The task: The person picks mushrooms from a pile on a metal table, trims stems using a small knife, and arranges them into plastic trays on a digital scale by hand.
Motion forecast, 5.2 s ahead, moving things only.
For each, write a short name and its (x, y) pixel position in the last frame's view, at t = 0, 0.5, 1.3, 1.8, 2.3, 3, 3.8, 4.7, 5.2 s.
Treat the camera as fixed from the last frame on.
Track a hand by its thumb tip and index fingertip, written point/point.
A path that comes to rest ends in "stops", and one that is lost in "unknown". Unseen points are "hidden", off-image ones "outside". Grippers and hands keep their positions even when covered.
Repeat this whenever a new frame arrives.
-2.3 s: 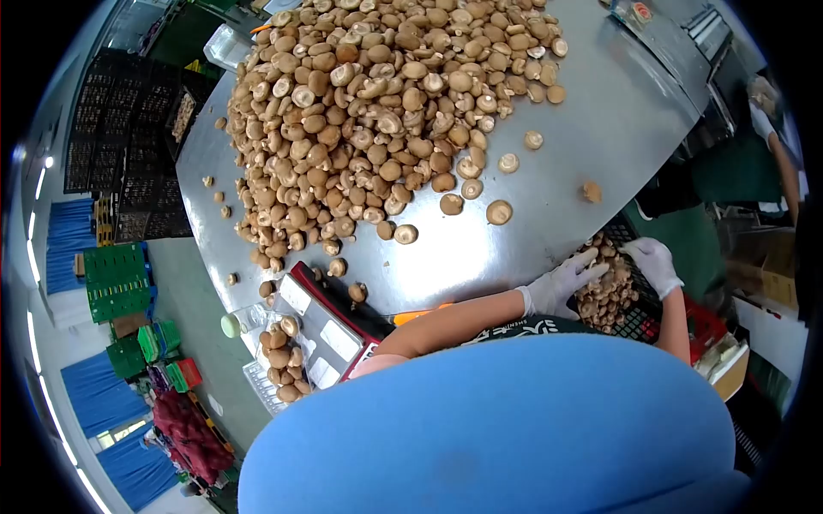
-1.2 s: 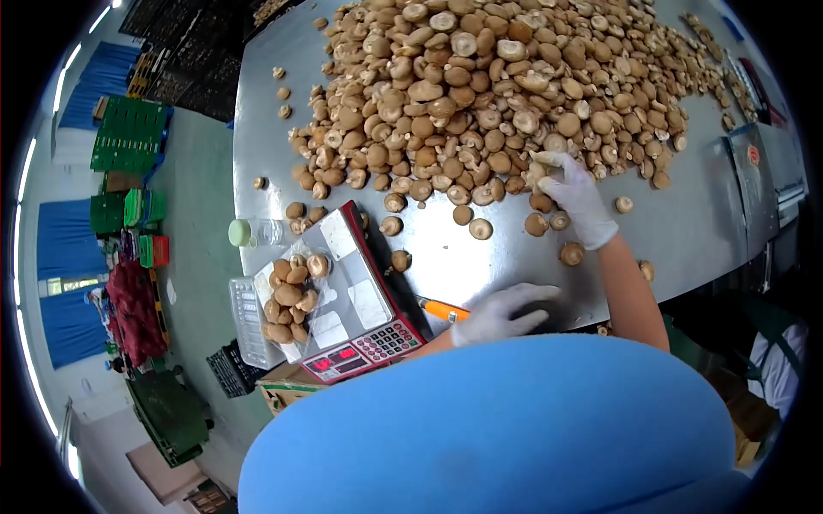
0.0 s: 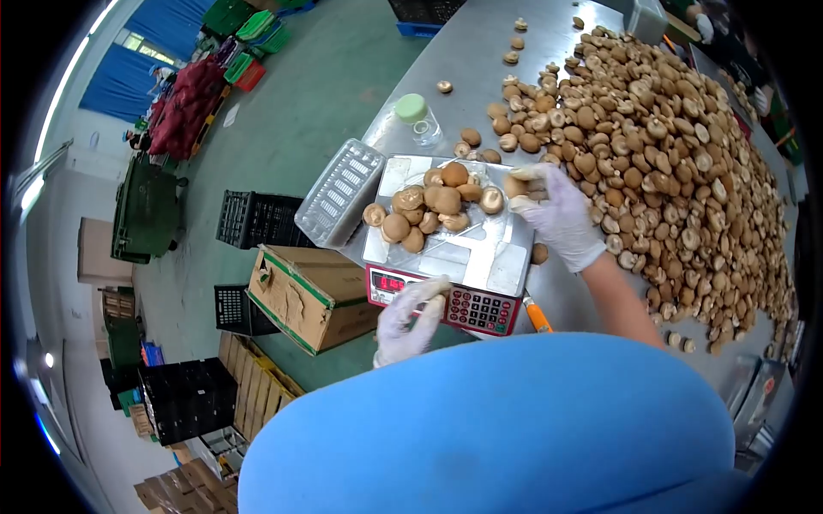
clear plastic tray of mushrooms: (435, 208) (435, 208) (430, 211) (524, 239) (684, 373) (689, 400) hidden (696, 401) (696, 401)
clear plastic tray: hidden hidden hidden hidden hidden hidden (339, 193) (337, 188) (494, 235)
brown mushroom: (517, 186) (480, 171) hidden hidden hidden hidden hidden hidden hidden
left hand: (441, 304)/(442, 285) (341, 288)/(341, 270) (370, 232)/(366, 218) (459, 249)/(456, 221) (675, 339)/(689, 315) (707, 340)/(720, 312) (367, 178)/(359, 164) (330, 185)/(323, 183) (529, 262)/(524, 233)
right hand: (516, 199)/(518, 174) (506, 140)/(497, 130) (513, 173)/(507, 160) (601, 242)/(596, 205) (689, 417)/(707, 401) (700, 436)/(706, 436) (709, 422)/(718, 418) (674, 333)/(688, 315) (630, 247)/(639, 213)

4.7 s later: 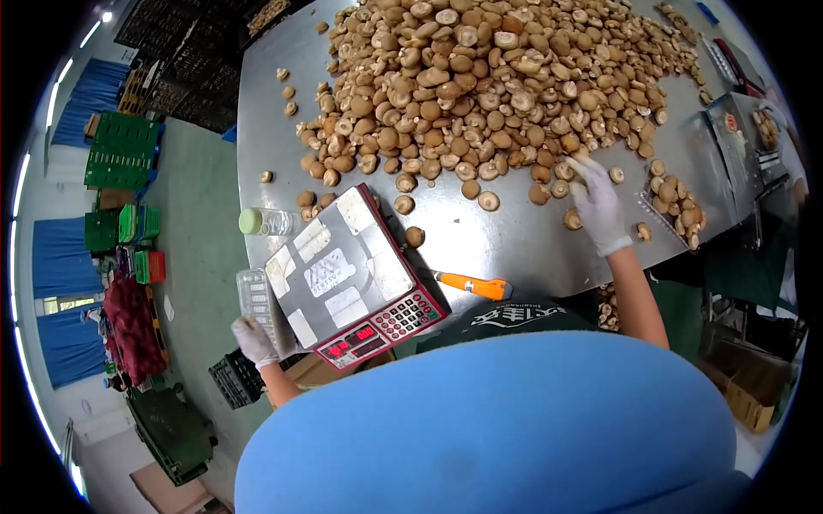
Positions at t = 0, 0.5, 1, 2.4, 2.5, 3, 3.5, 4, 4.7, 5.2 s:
clear plastic tray: (261, 312) (349, 271) (332, 269) stops
small handful of brown mushrooms: hidden hidden hidden (477, 183) (474, 193) (446, 217) (448, 175) (469, 161) (469, 191) (431, 247)
small handful of brown mushrooms: hidden hidden hidden (556, 170) (554, 169) (538, 153) (522, 174) (551, 167) (540, 129) (490, 169)
left hand: (251, 316)/(247, 319) (379, 266)/(356, 252) (457, 191)/(451, 163) (487, 188)/(477, 153) (485, 188)/(486, 166) (434, 186)/(447, 185) (461, 165)/(461, 163) (473, 164)/(470, 146) (487, 190)/(476, 180) (443, 236)/(449, 226)
right hand: (577, 186)/(575, 160) (475, 161)/(457, 131) (528, 201)/(521, 183) (558, 174)/(549, 157) (562, 167)/(547, 154) (537, 155)/(530, 141) (520, 167)/(512, 166) (558, 140)/(531, 150) (548, 133)/(536, 127) (497, 169)/(488, 166)

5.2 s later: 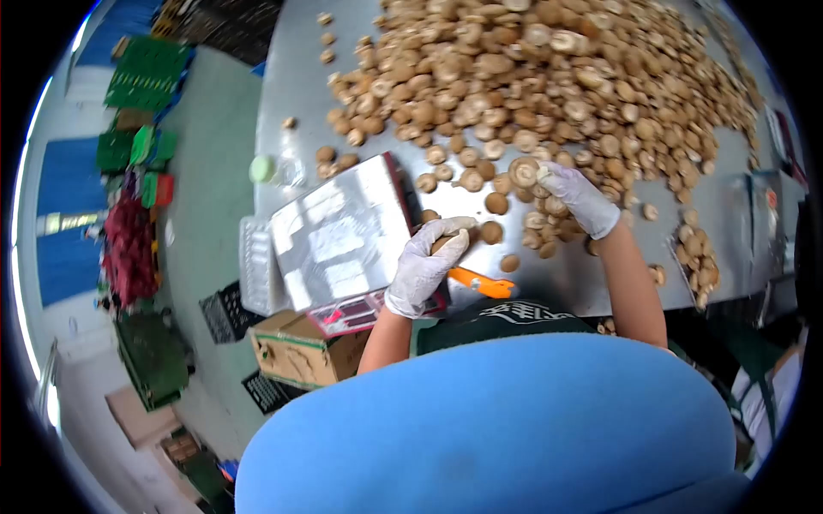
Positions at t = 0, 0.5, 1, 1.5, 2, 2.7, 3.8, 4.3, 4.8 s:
small handful of brown mushrooms: (447, 242) (311, 248) (328, 246) stops
small handful of brown mushrooms: (527, 172) (333, 234) (350, 230) (369, 225) stops
handful of shiitake mushrooms: hidden hidden hidden (570, 195) (541, 213) (514, 226) (531, 222) (536, 217) (595, 205)
left hand: (464, 236)/(472, 225) (297, 251)/(298, 229) (395, 224)/(374, 192) (570, 216)/(581, 193) (547, 232)/(548, 205) (514, 233)/(520, 209) (521, 241)/(532, 202) (550, 227)/(545, 222) (601, 218)/(608, 200)
right hand: (536, 177)/(526, 169) (331, 241)/(313, 214) (552, 200)/(544, 176) (583, 226)/(593, 202) (619, 210)/(596, 195) (609, 220)/(591, 200) (650, 225)/(644, 183) (644, 248)/(643, 215) (675, 236)/(675, 213)

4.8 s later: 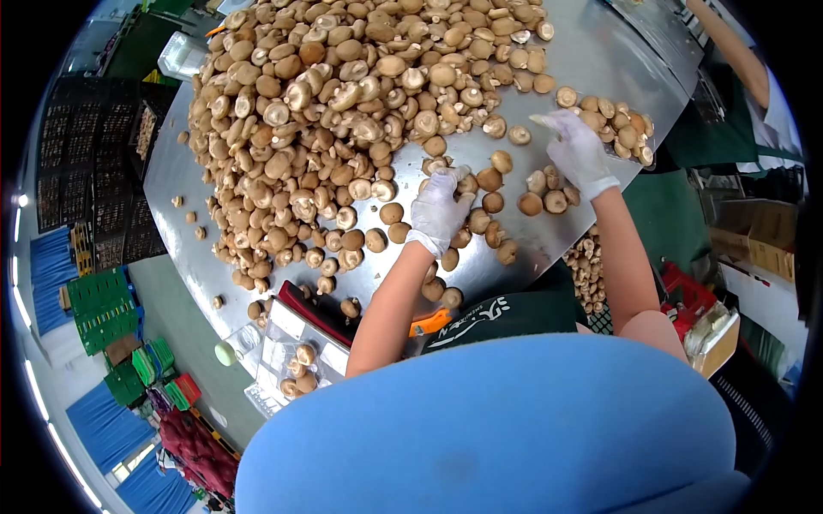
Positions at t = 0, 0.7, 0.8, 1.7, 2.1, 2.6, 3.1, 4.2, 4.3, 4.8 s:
orange-handled knife: (427, 324) (427, 324) (427, 324) (427, 324) (427, 324) (427, 324) (427, 324) (427, 324) (421, 325) (427, 296)
handful of shiitake mushrooms: (455, 188) (449, 203) (450, 201) (448, 210) (454, 217) (475, 159) (432, 232) (286, 405) (280, 408) (327, 379)
left hand: (470, 194)/(464, 171) (469, 206)/(460, 198) (470, 204)/(461, 194) (464, 216)/(457, 195) (474, 219)/(464, 199) (479, 172)/(490, 147) (414, 223)/(441, 205) (292, 402)/(271, 401) (287, 407)/(265, 410) (335, 388)/(314, 355)
right hand: (556, 139)/(536, 118) (508, 158)/(500, 131) (513, 161)/(506, 135) (538, 196)/(522, 188) (552, 188)/(530, 192) (590, 184)/(568, 181) (519, 180)/(491, 184) (295, 382)/(291, 371) (362, 363)/(373, 346) (433, 327)/(430, 310)

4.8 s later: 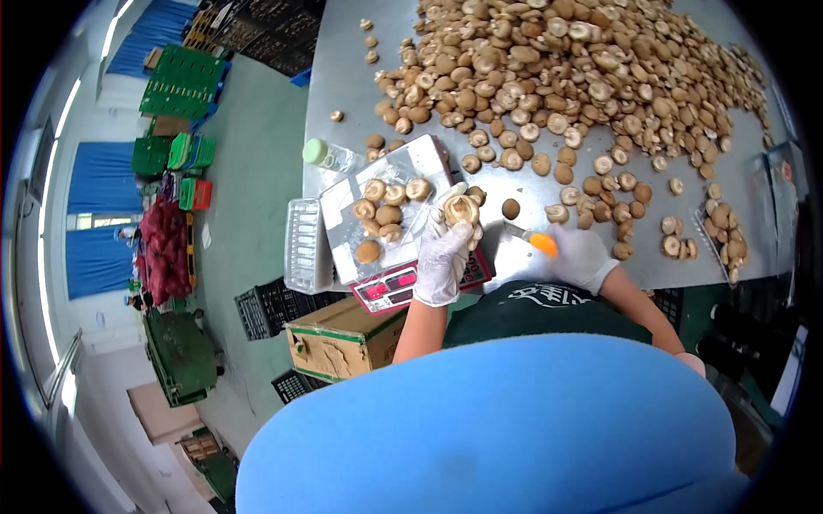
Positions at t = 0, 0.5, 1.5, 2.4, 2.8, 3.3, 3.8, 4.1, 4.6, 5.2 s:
orange-handled knife: (538, 240) (555, 251) (520, 241) (511, 266) stops
handful of shiitake mushrooms: (459, 212) (537, 237) (397, 198) hidden hidden hidden hidden hidden hidden hidden
cluster of loose brown mushrooms: (602, 199) (602, 199) (602, 199) (602, 199) (608, 206) (642, 226) (687, 330) hidden hidden hidden
left hand: (467, 222)/(461, 187) (548, 245)/(548, 217) (417, 204)/(394, 180) (538, 268)/(547, 251) (579, 249)/(578, 176) (642, 237)/(633, 180) (668, 339)/(697, 313) (610, 292)/(609, 278) (631, 172)/(636, 156) (594, 121)/(577, 82)
right hand: (551, 254)/(555, 241) (567, 257)/(570, 251) (530, 258)/(529, 234) (694, 233)/(693, 220) (677, 201)/(672, 188) (650, 190)/(641, 179) (693, 324)/(694, 318) (657, 293)/(660, 280) (677, 160)/(674, 139) (596, 105)/(603, 86)

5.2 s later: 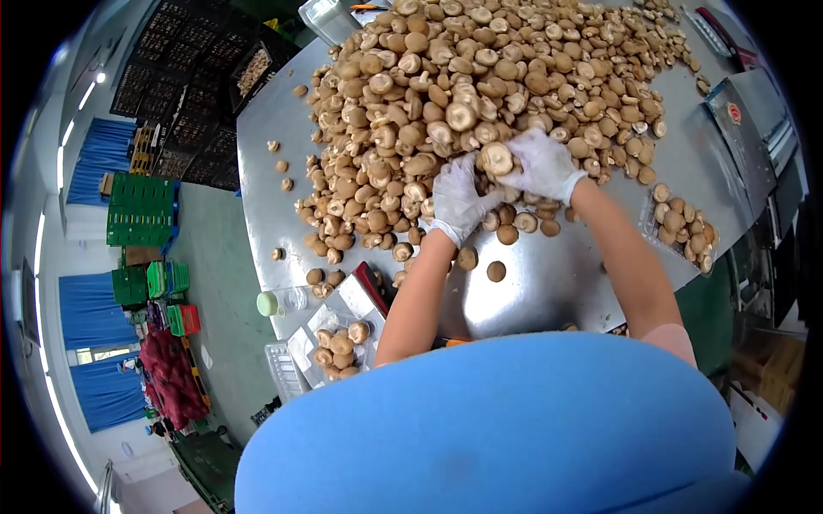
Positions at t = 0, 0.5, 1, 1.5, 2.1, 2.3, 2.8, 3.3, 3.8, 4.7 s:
left hand: (503, 198)/(474, 160) (511, 272)/(501, 237) (513, 217)/(495, 172) (503, 287)/(507, 256) (498, 329)/(503, 311) (496, 331)/(500, 315) (514, 340)/(508, 301) (468, 350)/(462, 333) (482, 319)/(472, 291) (490, 353)/(494, 345)
right hand: (501, 182)/(503, 152) (541, 267)/(530, 230) (573, 268)/(578, 234) (538, 247)/(534, 215) (526, 295)/(516, 283) (520, 295)/(510, 273) (513, 322)/(498, 311) (497, 278)/(483, 264) (485, 319)/(483, 296) (502, 282)/(502, 279)

